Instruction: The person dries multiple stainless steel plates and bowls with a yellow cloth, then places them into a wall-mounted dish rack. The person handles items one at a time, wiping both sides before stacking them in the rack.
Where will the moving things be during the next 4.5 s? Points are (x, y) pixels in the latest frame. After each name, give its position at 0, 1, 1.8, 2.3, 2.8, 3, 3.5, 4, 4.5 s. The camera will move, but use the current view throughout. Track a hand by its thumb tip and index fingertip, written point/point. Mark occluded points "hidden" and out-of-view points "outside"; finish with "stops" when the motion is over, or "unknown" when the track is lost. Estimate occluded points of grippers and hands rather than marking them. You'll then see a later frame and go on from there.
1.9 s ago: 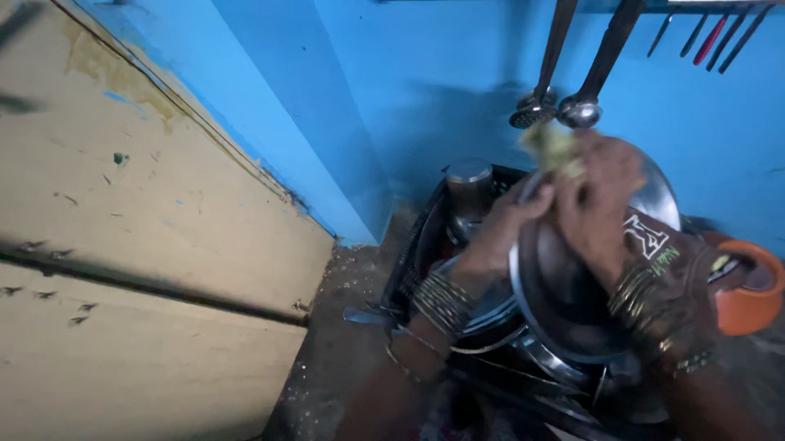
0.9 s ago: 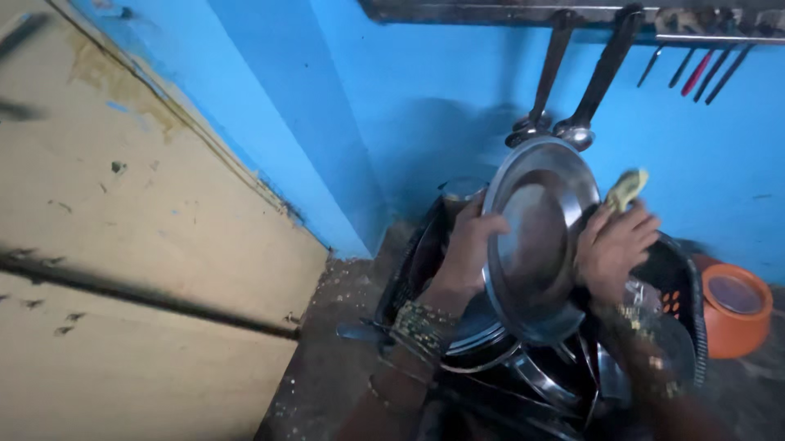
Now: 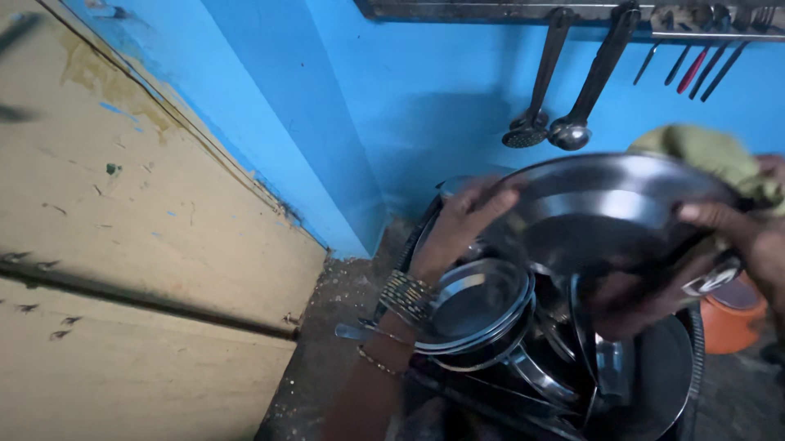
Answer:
yellow and brown cloth: (699, 184) (621, 193) (573, 377) (580, 401) stops
wide-rimmed steel plate: (607, 220) (550, 225) (535, 188) (587, 224) (493, 268) (474, 282) (466, 293) (464, 296) (461, 282)
left hand: (501, 214)/(505, 196) (481, 168)/(497, 172) (523, 174)/(518, 193) (584, 231)/(578, 226) (499, 299)/(492, 294) (484, 307)/(481, 300) (486, 331)/(472, 315) (490, 336)/(478, 330) (485, 303)/(482, 299)
right hand: (684, 211)/(713, 171) (624, 205)/(624, 191) (568, 374)/(562, 347) (671, 268)/(627, 266) (564, 234)/(543, 254) (540, 248)/(524, 263) (526, 275)/(526, 284) (534, 279)/(532, 280) (527, 259)/(522, 278)

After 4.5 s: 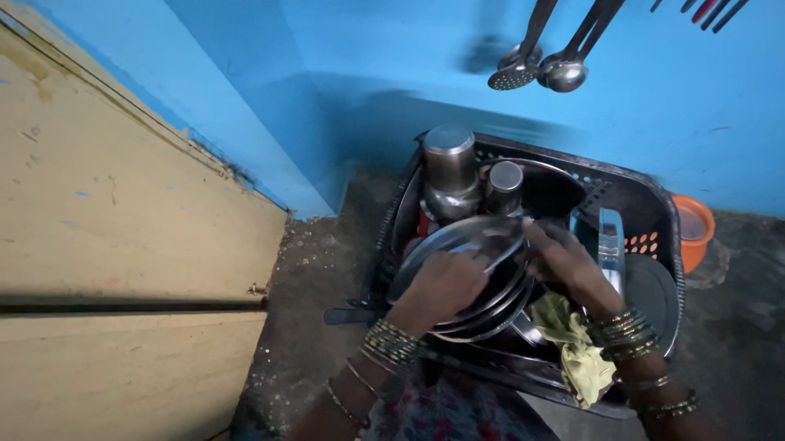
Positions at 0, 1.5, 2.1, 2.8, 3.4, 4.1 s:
wide-rimmed steel plate: (460, 255) (461, 223) (429, 223) (423, 238) (428, 238) (460, 275)
stack of steel plates: (497, 294) (470, 293) (454, 291) (434, 289) (585, 239) (630, 223)
left hand: (490, 277)/(484, 271) (386, 231)/(390, 221) (365, 243)/(374, 240) (363, 251)/(371, 246) (380, 272)/(387, 271) (412, 296)/(407, 297)
right hand: (531, 224)/(521, 243) (530, 239)/(529, 226) (496, 249)/(526, 231) (494, 230)/(498, 212) (642, 221)/(642, 193) (687, 190)/(689, 174)

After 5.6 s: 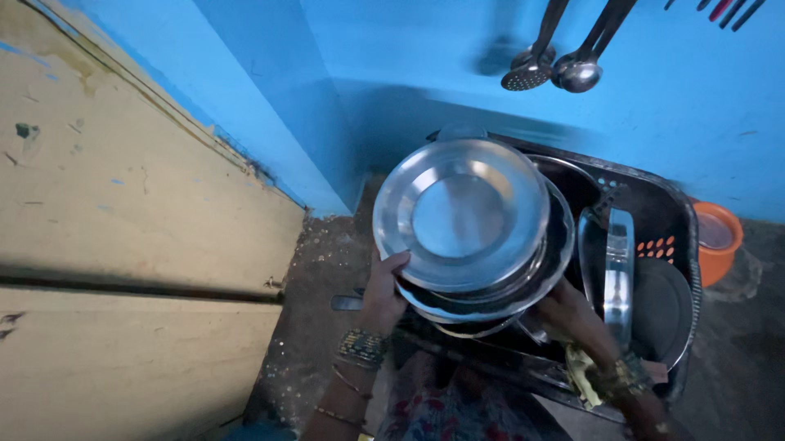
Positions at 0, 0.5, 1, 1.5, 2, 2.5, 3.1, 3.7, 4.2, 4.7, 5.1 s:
stack of steel plates: (469, 227) (475, 224) (454, 210) (488, 202) (526, 200) (543, 183) (707, 82) outside hidden hidden hidden
flower-embossed steel plate: hidden hidden (591, 277) (741, 151) (558, 164) (568, 154) (698, 76) outside hidden hidden hidden
left hand: (404, 254)/(397, 233) (409, 247)/(398, 219) (390, 234)/(378, 204) (419, 216)/(411, 185) (451, 187)/(448, 147) (459, 149)/(482, 138) (592, 31)/(573, 1) outside unknown
right hand: (539, 293)/(541, 271) (544, 279)/(560, 259) (638, 258)/(645, 238) (687, 210)/(699, 203) (655, 192)/(665, 182) (637, 193)/(666, 145) outside outside unknown

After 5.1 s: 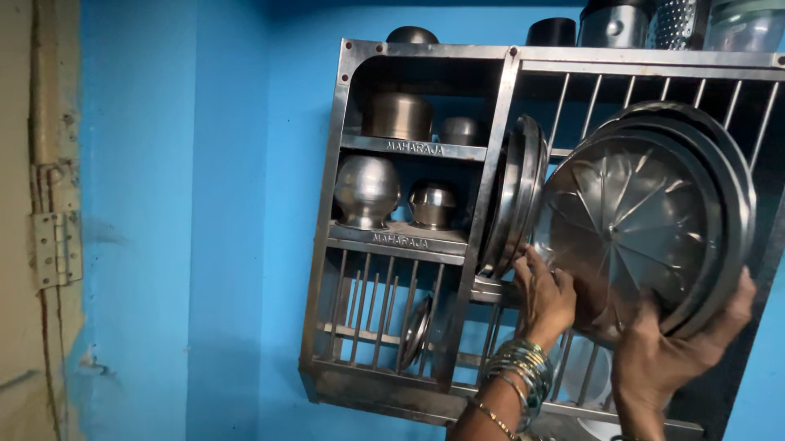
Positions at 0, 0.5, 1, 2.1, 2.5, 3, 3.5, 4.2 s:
stack of steel plates: (648, 223) (613, 220) (600, 225) (559, 197) (557, 193) (555, 190) (545, 243) hidden
flower-embossed steel plate: (612, 233) (588, 233) (576, 239) (549, 202) (550, 196) (547, 194) hidden hidden
left hand: (563, 272)/(526, 246) (557, 268)/(534, 238) (544, 275)/(542, 278) (529, 278)/(533, 265) (533, 277)/(533, 261) (538, 303)/(536, 265) (557, 354)/(553, 295) outside
right hand: (647, 295)/(743, 275) (580, 296)/(655, 266) (567, 293)/(635, 269) (532, 237)/(581, 199) (539, 240)/(568, 203) (535, 244)/(569, 202) (556, 316)/(561, 289) outside

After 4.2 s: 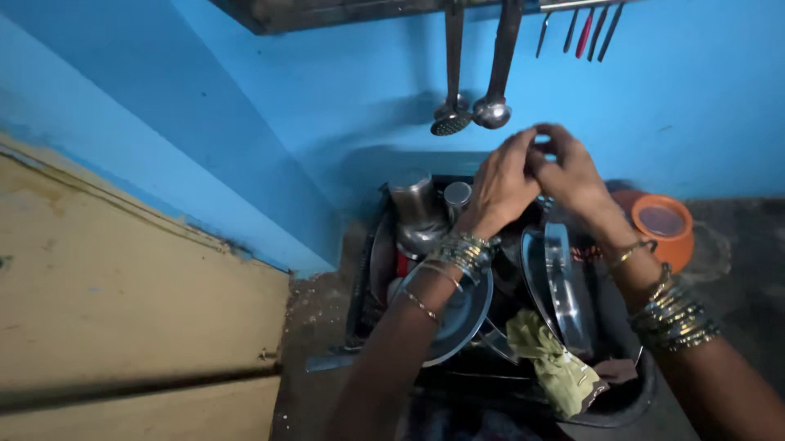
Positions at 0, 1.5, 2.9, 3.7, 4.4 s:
yellow and brown cloth: (562, 370) (562, 370) (563, 381) (622, 282) (567, 223)
straight-walled steel thali plate: (561, 289) (551, 293) (511, 255) (480, 257) (537, 335)
left hand: (541, 170)/(536, 126) (570, 250)/(571, 241) (441, 220)/(444, 211) (427, 206)/(423, 196) (495, 227)/(492, 219)
right hand: (530, 154)/(533, 129) (579, 273)/(600, 229) (585, 311)/(586, 304) (645, 233)/(619, 223) (500, 234)/(514, 187)

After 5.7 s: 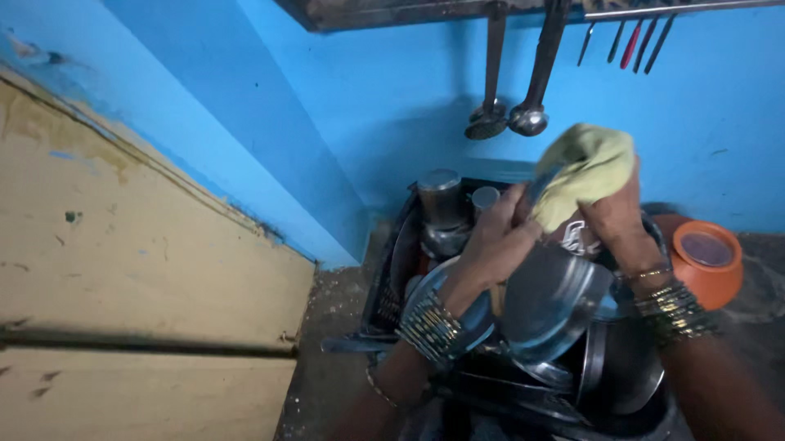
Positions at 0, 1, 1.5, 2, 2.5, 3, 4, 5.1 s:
yellow and brown cloth: (584, 184) (550, 200) (533, 281) (685, 198) (584, 202) (665, 193) (617, 186) (606, 198)
straight-walled steel thali plate: (552, 288) (537, 242) (531, 216) (570, 220) (547, 234) (568, 235) (565, 252) (549, 245)
left hand: (539, 222)/(539, 186) (498, 197)/(502, 175) (486, 184)/(475, 162) (533, 228)/(522, 208) (544, 230)/(549, 221) (558, 271)/(539, 244) (616, 253)/(618, 222) (543, 183)/(521, 236)
right hand: (569, 187)/(573, 171) (525, 227)/(530, 190) (521, 326)/(528, 296) (680, 209)/(678, 187) (604, 233)/(600, 211) (660, 163)/(651, 161) (636, 138)/(618, 158) (596, 163)/(591, 157)

